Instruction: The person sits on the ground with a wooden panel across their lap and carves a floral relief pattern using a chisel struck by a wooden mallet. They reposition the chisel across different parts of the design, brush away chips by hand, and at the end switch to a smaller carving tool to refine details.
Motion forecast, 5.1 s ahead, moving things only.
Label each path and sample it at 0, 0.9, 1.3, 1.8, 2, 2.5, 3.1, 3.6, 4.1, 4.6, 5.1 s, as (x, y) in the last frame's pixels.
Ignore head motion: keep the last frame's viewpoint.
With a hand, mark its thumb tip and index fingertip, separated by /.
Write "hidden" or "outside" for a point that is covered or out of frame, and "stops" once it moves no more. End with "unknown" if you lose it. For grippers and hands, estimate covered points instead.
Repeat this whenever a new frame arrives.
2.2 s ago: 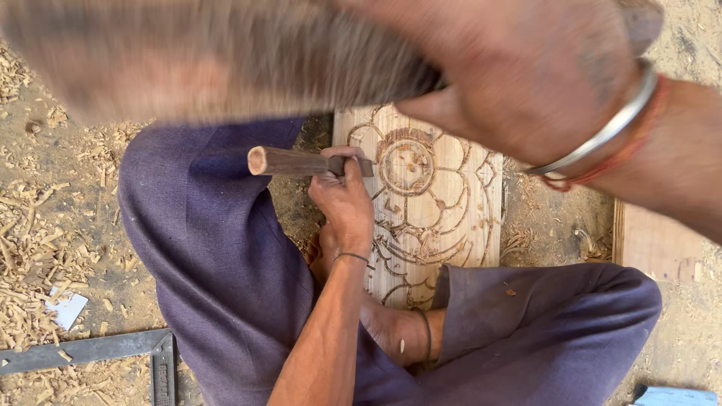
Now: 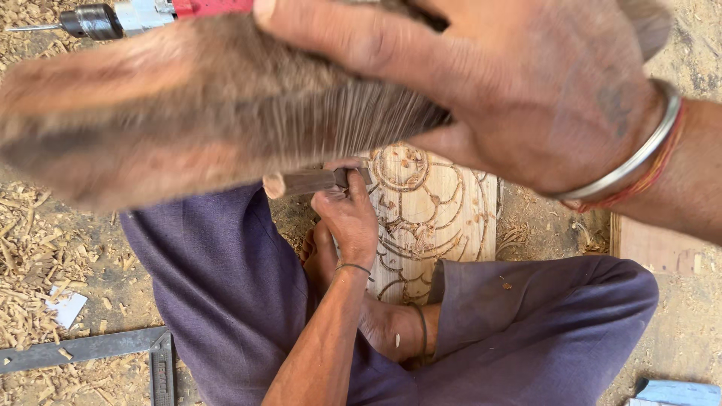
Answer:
wooden block mallet: (384, 81) (440, 90) (429, 116) (442, 126) (426, 126) (456, 126) (438, 138) (440, 135) (441, 139) (455, 127) (435, 125)
wide chisel with wooden handle: (320, 180) (321, 188) (319, 181) (321, 189) (325, 200) (334, 207) hidden hidden hidden (294, 188) (307, 186)
left hand: (354, 173)/(358, 173) (359, 174)/(341, 179) (351, 175)/(360, 177) (353, 183)/(352, 205) (357, 180)/(356, 201) (357, 186)/(350, 190) (358, 187)/(344, 181) (360, 184)/(343, 182) (362, 187)/(340, 184) (332, 175)/(332, 183) (339, 169)/(346, 193)
right hand: (377, 136)/(262, 39) (386, 107)/(305, 112) (430, 165)/(380, 41) (429, 169)/(347, 83) (398, 142)/(308, 109) (365, 141)/(257, 166) (399, 156)/(320, 168) (391, 158)/(303, 162) (398, 140)/(305, 138) (443, 126)/(350, 98) (423, 129)/(338, 95)

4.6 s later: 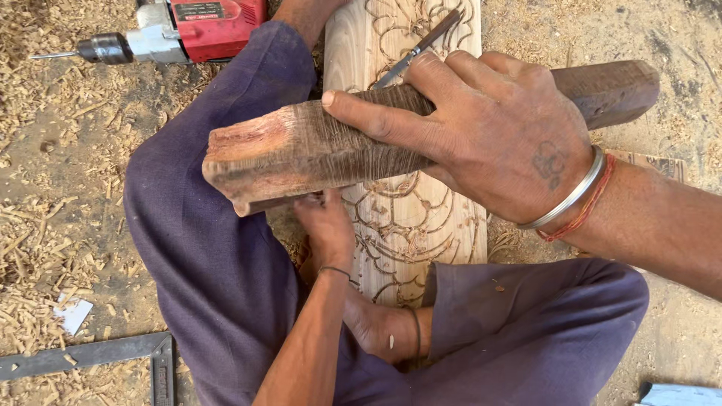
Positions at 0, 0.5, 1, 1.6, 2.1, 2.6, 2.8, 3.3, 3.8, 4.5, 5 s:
wooden block mallet: (434, 131) (417, 129) (360, 101) (370, 109) (423, 104) (426, 106) (411, 104) (427, 71) (435, 94) (465, 282) (463, 292)
wide chisel with wooden handle: (293, 198) (305, 197) (310, 183) (312, 180) (314, 180) (309, 172) (316, 170) (317, 156) (336, 164) (353, 254) (374, 275)
left hand: (329, 185)/(329, 193) (335, 179)/(342, 203) (340, 175)/(345, 196) (344, 173)/(350, 176) (346, 172)/(351, 178) (335, 165)/(341, 186) (338, 161)/(342, 182) (344, 156)/(353, 151) (367, 166)/(374, 160) (370, 246)/(368, 215) (366, 254)/(382, 239)
right hand: (426, 131)/(336, 106) (408, 134)/(325, 103) (330, 89)/(233, 84) (360, 103)/(278, 94) (367, 113)/(288, 107) (404, 104)/(308, 78) (394, 105)/(307, 77) (385, 66)/(304, 55) (415, 123)/(344, 53) (452, 255)/(447, 253) (454, 261)/(445, 267)

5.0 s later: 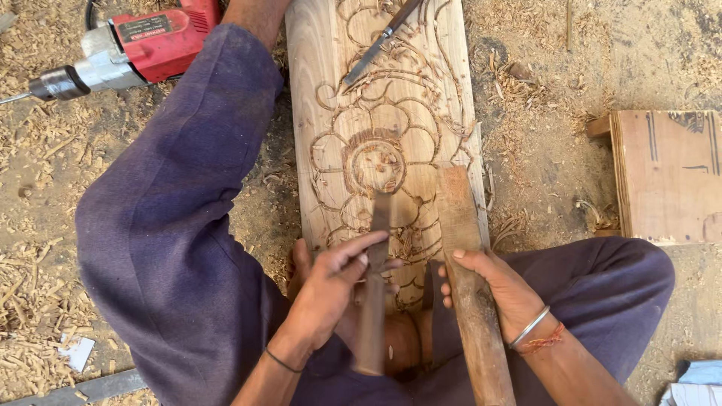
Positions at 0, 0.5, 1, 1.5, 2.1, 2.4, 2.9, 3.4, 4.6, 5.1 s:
wooden block mallet: (472, 284) (470, 285) (493, 317) (522, 369) (561, 365) (558, 363) (511, 385) (511, 379) (535, 371) (477, 371)
wide chisel with wooden handle: (376, 276) (370, 289) (370, 251) (372, 293) (380, 288) (378, 283) (380, 274) (377, 273) (352, 276) (358, 264)
left hand: (364, 256)/(381, 237) (376, 258)/(373, 239) (376, 251)/(384, 248) (376, 256)/(383, 251) (381, 252)/(385, 251) (379, 248)/(383, 245) (383, 239)/(385, 235) (381, 240)/(383, 234) (361, 241)/(365, 239) (364, 234)/(363, 229)
right hand: (459, 253)/(451, 258) (462, 250)/(449, 258) (500, 358)/(482, 257) (509, 383)/(473, 338) (521, 394)/(490, 354) (519, 390)/(488, 358) (531, 382)/(497, 338) (518, 376)/(490, 323) (477, 390)/(445, 355) (495, 382)/(459, 339)

